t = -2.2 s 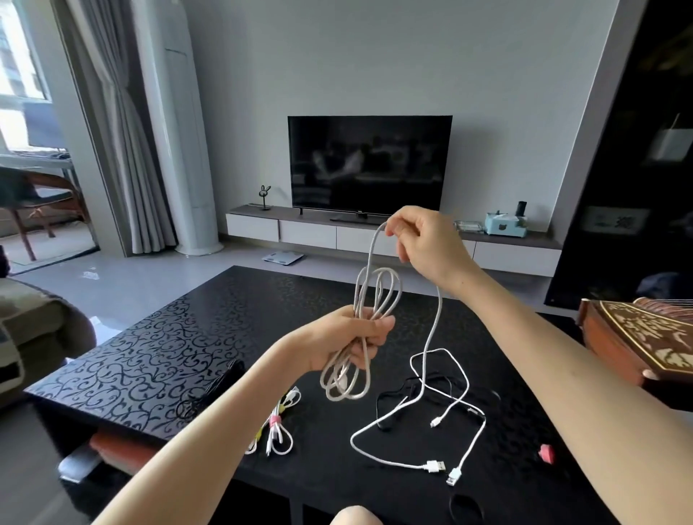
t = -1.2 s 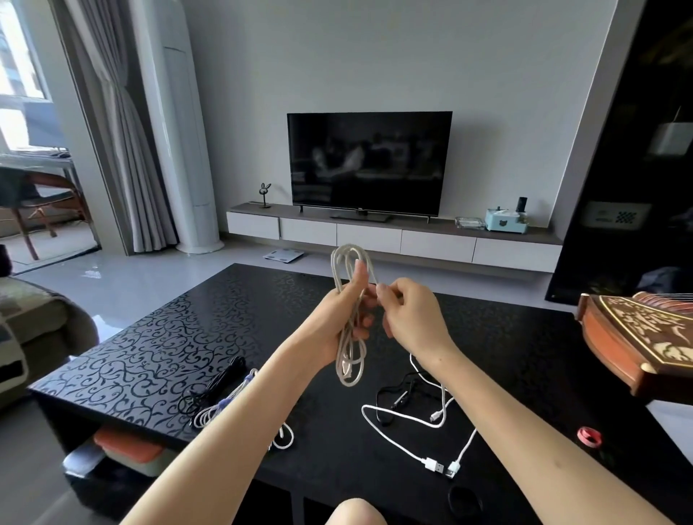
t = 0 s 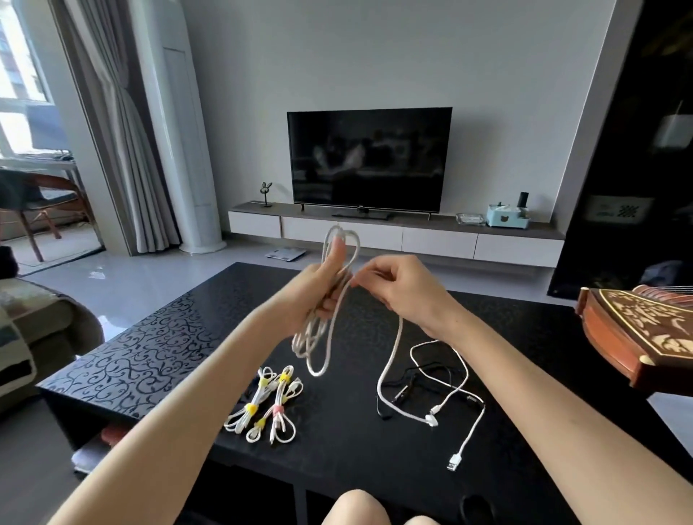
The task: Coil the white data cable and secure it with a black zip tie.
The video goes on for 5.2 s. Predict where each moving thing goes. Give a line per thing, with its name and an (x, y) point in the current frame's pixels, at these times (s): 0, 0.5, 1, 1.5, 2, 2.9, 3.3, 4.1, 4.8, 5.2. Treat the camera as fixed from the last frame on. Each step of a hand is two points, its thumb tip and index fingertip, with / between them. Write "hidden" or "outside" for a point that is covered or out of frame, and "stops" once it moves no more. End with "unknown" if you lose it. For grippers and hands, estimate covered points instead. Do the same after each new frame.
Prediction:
long off-white data cable: (328, 298) (354, 305) (367, 313) (343, 290) (336, 330) (403, 420) (436, 420) (387, 404) (434, 421) (420, 422)
black strap tie: (478, 509) (478, 509) (478, 509) (478, 509) (478, 509) (478, 509) (478, 509) (477, 510) (480, 436) (483, 437)
left hand: (350, 240)/(348, 291) (369, 310)/(378, 308) (386, 294)/(393, 300) (360, 260)/(354, 272) (365, 308)/(348, 332) (423, 408)/(434, 421) (439, 429)/(435, 412) (390, 378)/(393, 406) (466, 409)/(456, 426) (448, 422)/(426, 418)
right hand: (353, 271)/(351, 285) (367, 242)/(371, 264) (369, 234)/(373, 245) (378, 385)/(369, 394) (427, 397)/(419, 408) (420, 398)/(429, 367) (425, 391)/(428, 400) outside/(474, 514) (468, 428)/(457, 424) (479, 447)/(460, 420)

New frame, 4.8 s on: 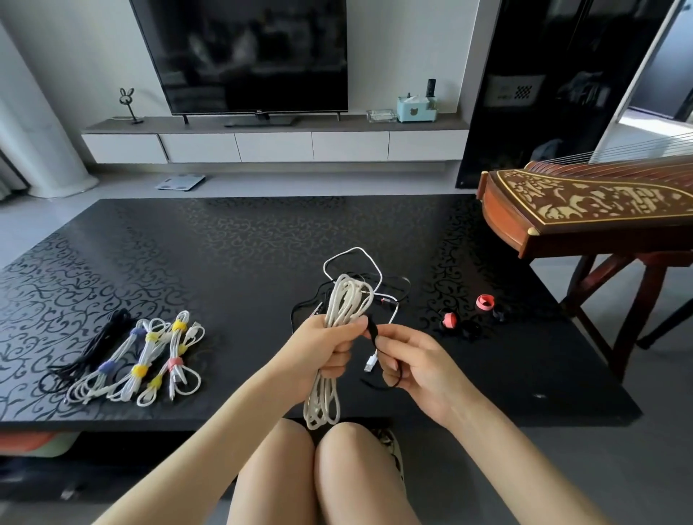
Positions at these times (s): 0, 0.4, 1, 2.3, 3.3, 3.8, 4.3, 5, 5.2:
long off-white data cable: (336, 341) (322, 346) (338, 358) (343, 328) (352, 341) (346, 346) (348, 348) (345, 320) (351, 319)
black strap tie: (379, 349) (378, 352) hidden (337, 311) (361, 333) (354, 337) (367, 329) (378, 324) (370, 330)
left hand: (369, 320)/(358, 341) (353, 337)/(325, 341) (342, 309)/(379, 376) (340, 305)/(344, 340) (358, 310)/(364, 312) (350, 313)/(361, 320) (363, 343)/(356, 332) (361, 314)/(345, 326) (360, 321)/(345, 331)
right hand: (372, 338)/(360, 337) (380, 358)/(357, 336) (391, 322)/(397, 339) (365, 332)/(350, 331) (368, 296)/(368, 292) (366, 300)/(353, 300) (394, 279)/(386, 292) (393, 299)/(386, 315) (380, 314)/(385, 331)

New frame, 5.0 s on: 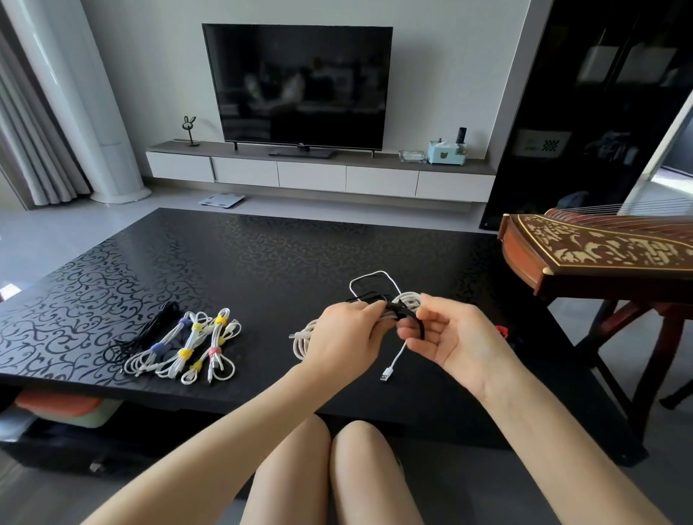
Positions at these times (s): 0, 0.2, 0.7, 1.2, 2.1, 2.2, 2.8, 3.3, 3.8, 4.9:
long off-white data cable: (374, 319) (378, 320) (378, 363) (379, 364) (408, 313) (411, 313) (420, 314) (398, 370) (414, 377) (371, 413)
black strap tie: (405, 314) (398, 316) (409, 319) (419, 315) (417, 319) (421, 318) (432, 319) (426, 361) (419, 382) (411, 388)
left hand: (387, 316)/(373, 325) (385, 322)/(372, 329) (410, 339)/(403, 352) (407, 324)/(423, 344) (412, 308)/(407, 325) (414, 307)/(412, 326) (413, 301)/(411, 307) (411, 352)/(418, 356) (408, 369)/(416, 367) (395, 387)/(402, 386)
right hand: (415, 304)/(409, 315) (404, 316)/(407, 329) (415, 322)/(409, 330) (433, 329)/(431, 323) (431, 335)/(402, 320) (432, 336)/(403, 320) (446, 340)/(429, 334) (439, 372)/(421, 371) (403, 375)/(402, 375) (414, 393)/(410, 375)

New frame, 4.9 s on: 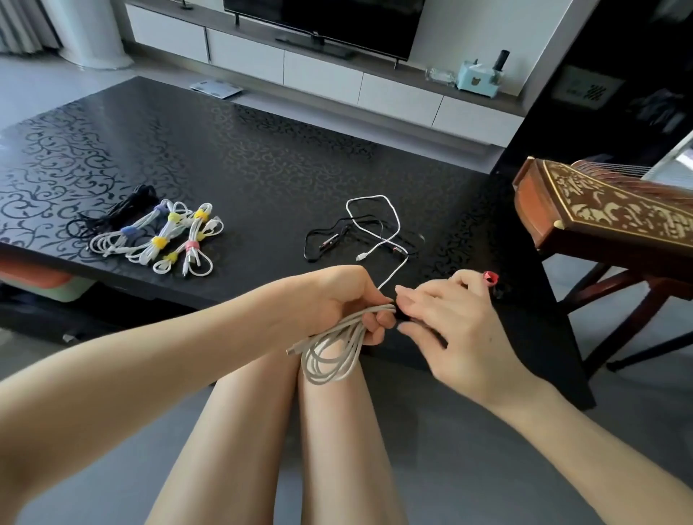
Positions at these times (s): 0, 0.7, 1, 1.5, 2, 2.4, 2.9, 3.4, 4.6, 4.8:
long off-white data cable: (352, 330) (422, 284) (412, 280) (400, 271) (412, 271) (395, 272) (371, 270) (367, 274) (382, 294) (391, 271)
black strap tie: (400, 312) (420, 317) (401, 299) (391, 294) (397, 301) (375, 301) (362, 296) (357, 309) (360, 334) hidden
black strap tie: (475, 294) (475, 294) (475, 294) (477, 285) (459, 266) (443, 263) (409, 283) (390, 297) (440, 248) (441, 232)
left hand: (381, 309)/(390, 310) (385, 295)/(393, 303) (421, 267)/(417, 279) (420, 269)/(412, 268) (441, 272)/(422, 278) (424, 274)/(424, 282) (403, 269)/(407, 273) (378, 296)/(387, 284) (385, 253)/(397, 291) (380, 242)/(391, 276)
right hand: (402, 317)/(401, 299) (419, 311)/(413, 315) (407, 297)/(391, 302) (465, 298)/(469, 302) (454, 278)/(447, 279) (441, 274)/(434, 279) (409, 305)/(401, 288) (386, 303)/(376, 310) (418, 245)/(419, 251) (440, 239)/(433, 229)

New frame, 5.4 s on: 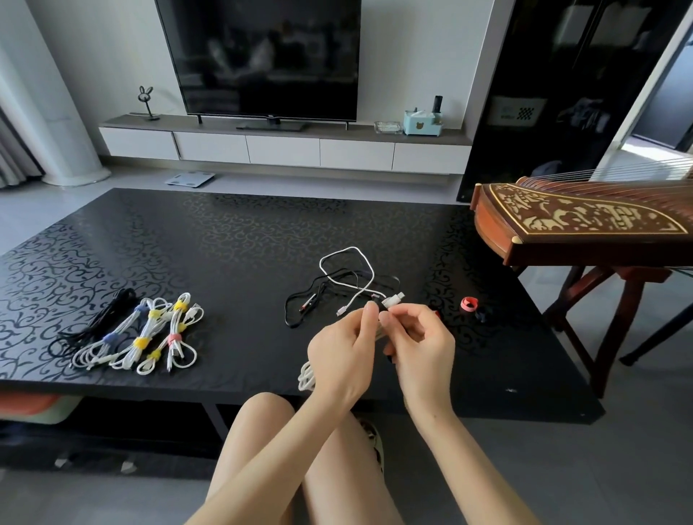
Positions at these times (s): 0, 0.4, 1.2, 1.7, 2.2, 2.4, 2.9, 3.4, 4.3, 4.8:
long off-white data cable: (357, 338) (371, 324) (365, 326) (354, 325) (355, 339) (350, 359) (346, 367) (337, 387) (342, 379) (335, 382)
black strap tie: hidden hidden hidden hidden hidden hidden hidden (320, 405) (333, 391) hidden
black strap tie: (380, 307) (378, 315) (384, 327) (375, 326) (378, 333) (373, 355) (362, 354) (366, 362) (387, 352) (386, 360)
left hand: (369, 302)/(377, 335) (371, 297)/(384, 325) (364, 291)/(362, 313) (355, 288)/(352, 310) (370, 303)/(369, 319) (375, 331)/(369, 348) (365, 346)/(356, 361) (373, 351)/(373, 373) (390, 360)/(391, 353) (384, 352)/(379, 366)
right hand: (384, 313)/(386, 313) (385, 330)/(378, 312) (392, 357)/(394, 367) (386, 354)/(382, 369) (380, 368)/(372, 360) (381, 358)/(376, 357) (361, 311)/(363, 318) (366, 323)/(364, 325) (401, 341)/(398, 345) (390, 357)/(384, 354)

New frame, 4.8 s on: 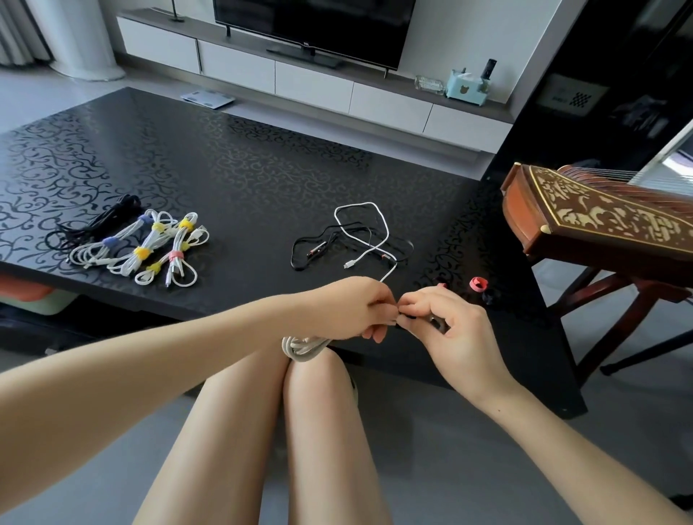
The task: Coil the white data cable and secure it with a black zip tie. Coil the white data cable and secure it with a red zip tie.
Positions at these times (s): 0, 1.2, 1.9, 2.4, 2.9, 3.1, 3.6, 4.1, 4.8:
long off-white data cable: (352, 327) (350, 264) (179, 224) (177, 217) (178, 231) (178, 231) (178, 231) (178, 231) hidden
black strap tie: hidden (351, 235) (187, 213) (187, 214) (187, 215) (187, 215) (187, 215) (187, 215) hidden
black strap tie: (406, 316) (355, 284) hidden hidden (174, 242) (174, 242) hidden hidden hidden
short white USB cable: (372, 244) (372, 244) (372, 244) (372, 244) (370, 236) (375, 226) (415, 157) outside (432, 42)
left hand: (395, 310)/(386, 323) (356, 260)/(372, 279) (190, 229)/(184, 246) (233, 225)/(222, 220) (346, 244)/(336, 262) (355, 179)/(353, 208) (279, 88)/(302, 98) (298, 111)/(317, 125) (286, 5)/(317, 40)
right hand: (401, 316)/(396, 312) (368, 274)/(361, 314) (303, 274)/(312, 304) (371, 294)/(367, 278) (364, 266)/(359, 271) (378, 226)/(373, 228) (416, 153)/(408, 171) outside outside

